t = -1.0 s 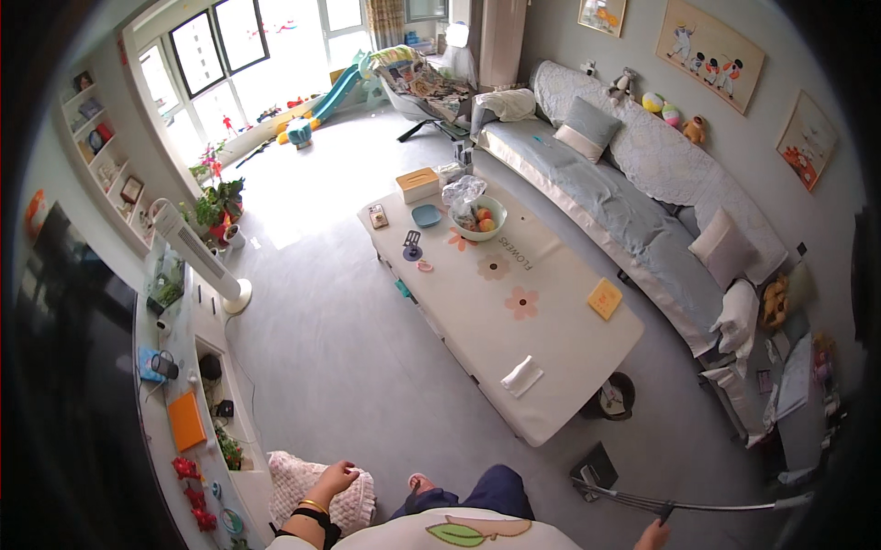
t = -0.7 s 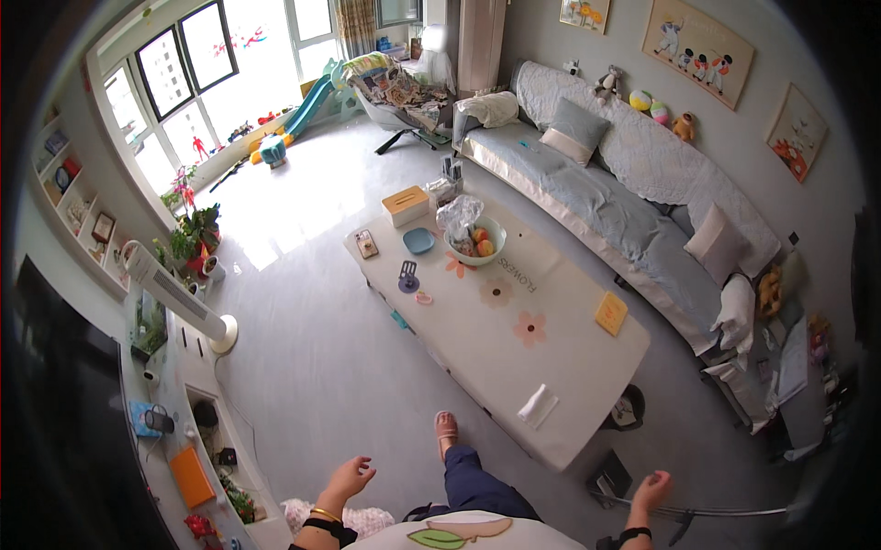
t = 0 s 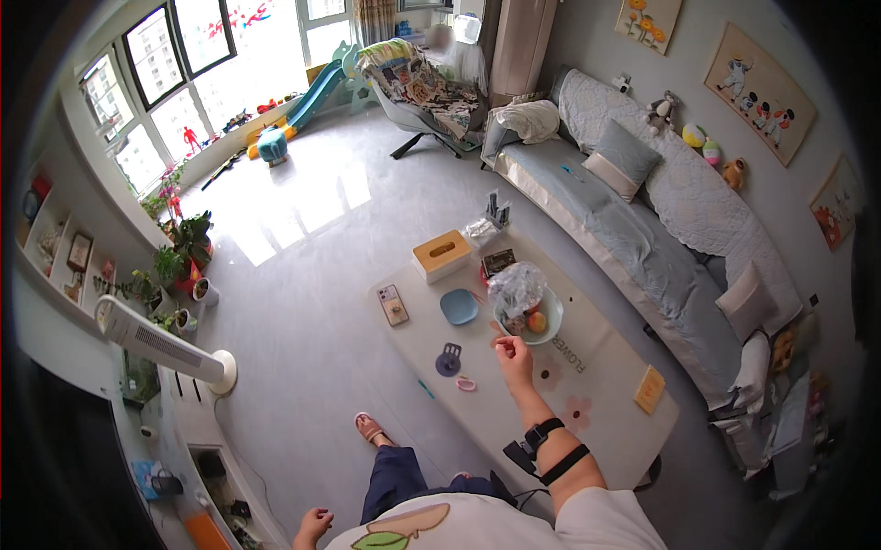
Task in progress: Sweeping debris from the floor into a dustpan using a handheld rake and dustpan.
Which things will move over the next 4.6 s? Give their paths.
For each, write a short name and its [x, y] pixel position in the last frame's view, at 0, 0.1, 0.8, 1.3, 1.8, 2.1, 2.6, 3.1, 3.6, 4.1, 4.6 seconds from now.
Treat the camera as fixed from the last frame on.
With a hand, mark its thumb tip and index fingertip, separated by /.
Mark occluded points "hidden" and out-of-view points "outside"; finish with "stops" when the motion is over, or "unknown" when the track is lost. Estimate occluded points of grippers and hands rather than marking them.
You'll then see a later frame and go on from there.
white paper tissue: hidden hidden hidden hidden hidden [453, 275] [445, 225] [365, 209] [331, 209] hidden hidden
left hand: [331, 514]/[326, 509] [314, 495]/[310, 492] [268, 366]/[269, 367] [261, 356]/[262, 360] [265, 366]/[266, 368] [270, 359]/[272, 361] [306, 288]/[306, 285] [360, 194]/[369, 197] [328, 195]/[347, 188] [180, 174]/[184, 173] [145, 267]/[145, 274]
right hand: [499, 348]/[501, 346] [477, 336]/[480, 333] [440, 273]/[444, 271] [446, 280]/[451, 282] [447, 280]/[452, 281] [450, 278]/[455, 275] [449, 232]/[450, 229] [392, 203]/[398, 207] [338, 230]/[346, 219] [159, 208]/[166, 197] [127, 335]/[122, 327]

